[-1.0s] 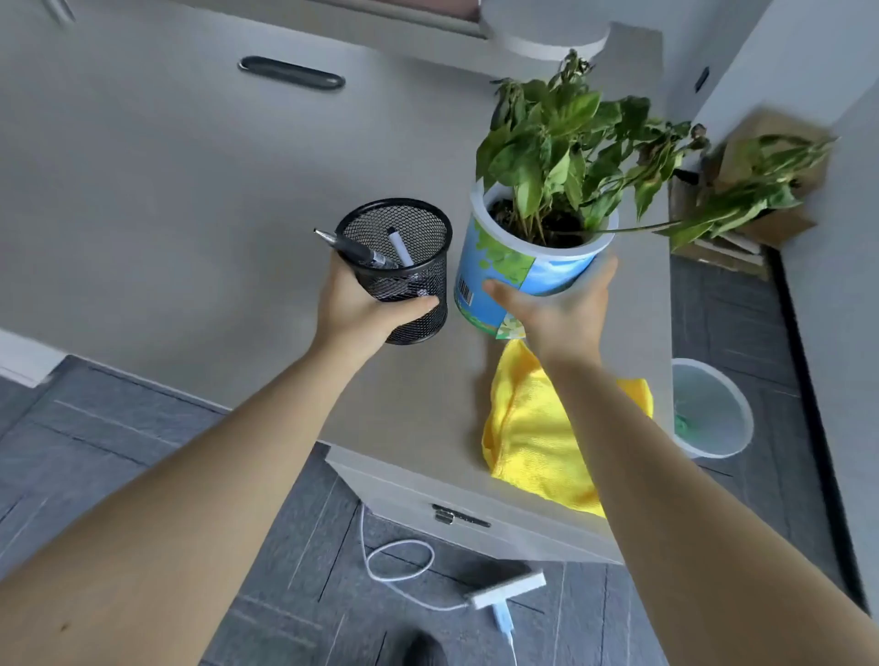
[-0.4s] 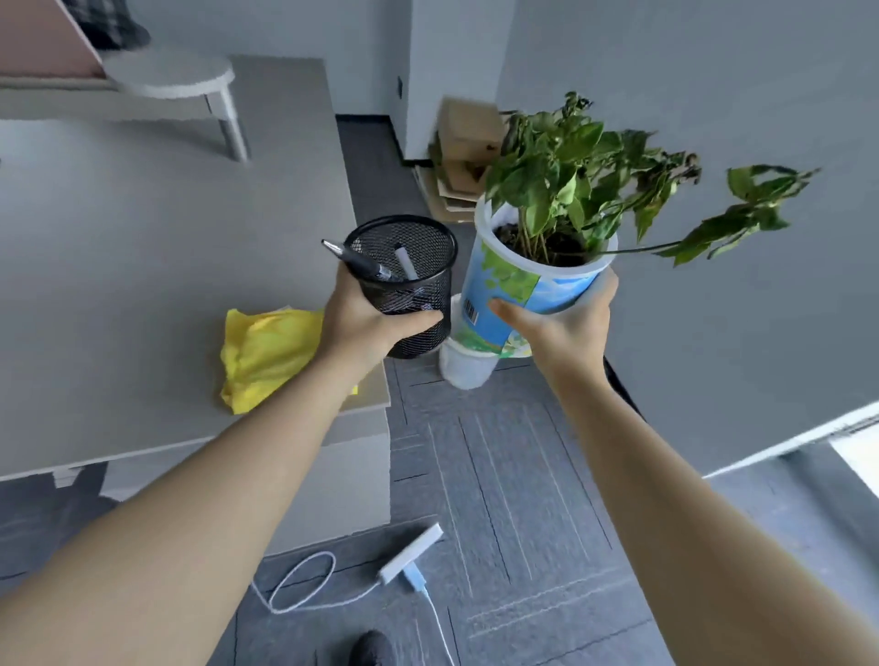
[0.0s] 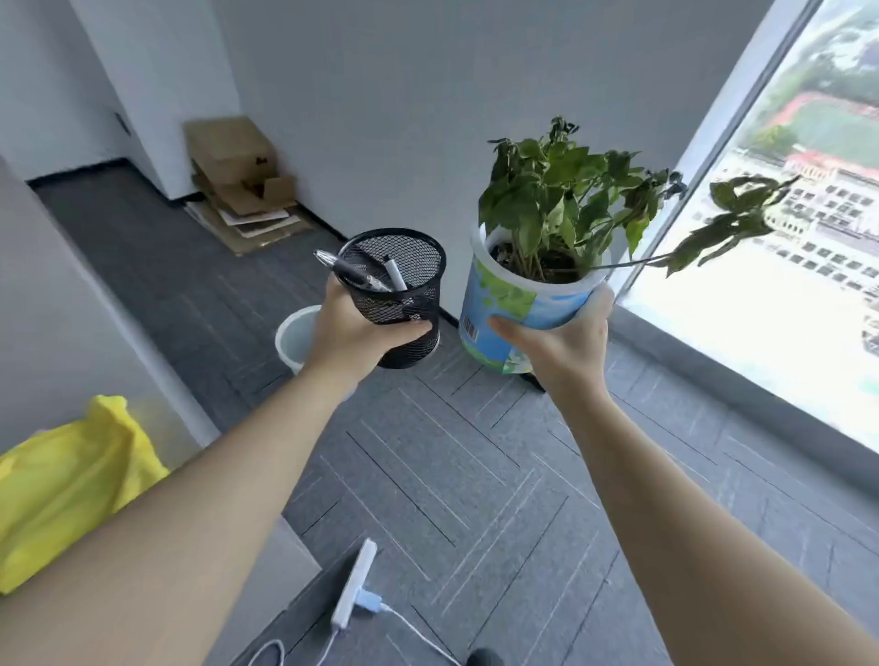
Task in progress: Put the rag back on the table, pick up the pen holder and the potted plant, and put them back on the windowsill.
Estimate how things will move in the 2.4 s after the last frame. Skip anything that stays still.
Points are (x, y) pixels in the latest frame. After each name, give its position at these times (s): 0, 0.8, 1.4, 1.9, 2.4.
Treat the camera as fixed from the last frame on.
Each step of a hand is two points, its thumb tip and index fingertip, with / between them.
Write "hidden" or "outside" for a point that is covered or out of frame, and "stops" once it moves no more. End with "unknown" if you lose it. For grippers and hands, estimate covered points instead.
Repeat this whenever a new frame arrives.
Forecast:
black mesh pen holder with pens: (394, 297) (843, 359) outside outside (875, 322)
leafy plant in blue pot: (536, 280) outside outside outside outside
left hand: (434, 324)/(384, 280) outside/(817, 333) outside outside outside/(871, 317)
right hand: (489, 321)/(563, 280) outside outside outside outside

